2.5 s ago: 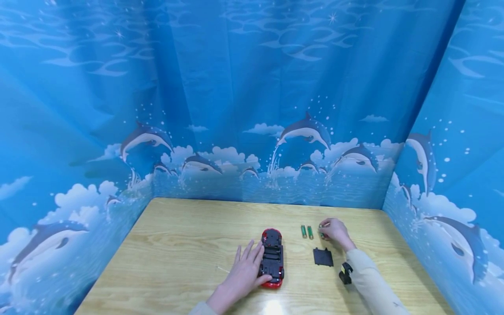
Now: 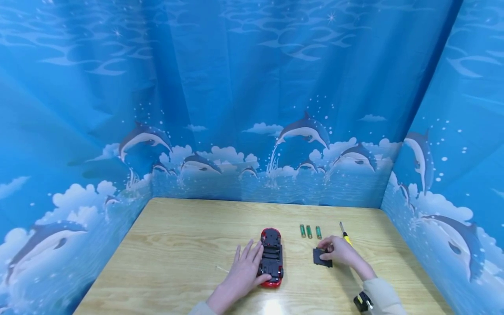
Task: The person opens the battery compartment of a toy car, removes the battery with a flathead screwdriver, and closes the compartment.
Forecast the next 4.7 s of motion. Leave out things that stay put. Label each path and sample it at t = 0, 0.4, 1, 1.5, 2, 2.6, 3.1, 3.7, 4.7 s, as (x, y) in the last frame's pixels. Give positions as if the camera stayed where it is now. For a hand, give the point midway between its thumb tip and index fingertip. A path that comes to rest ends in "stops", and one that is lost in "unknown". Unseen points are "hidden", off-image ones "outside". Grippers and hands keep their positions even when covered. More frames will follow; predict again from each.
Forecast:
black battery cover: (321, 257) (322, 259) (312, 244) (294, 238) (275, 245) (271, 251) stops
right hand: (319, 253) (320, 254) (311, 239) (293, 232) (274, 238) (270, 245) stops

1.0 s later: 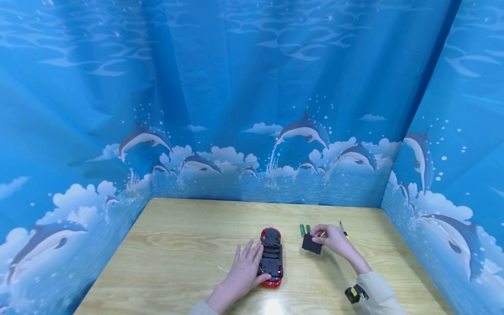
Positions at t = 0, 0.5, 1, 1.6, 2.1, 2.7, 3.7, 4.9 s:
black battery cover: (312, 244) (294, 238) (275, 245) (271, 251) stops
right hand: (311, 238) (293, 232) (274, 238) (269, 244) (269, 245) (269, 245) (269, 247) (276, 249)

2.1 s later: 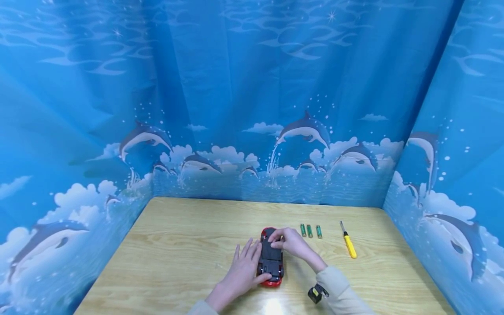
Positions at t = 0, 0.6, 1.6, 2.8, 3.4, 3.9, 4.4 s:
right hand: (269, 244) (269, 245) (269, 247) (277, 249) (272, 255) (273, 258) (271, 260)

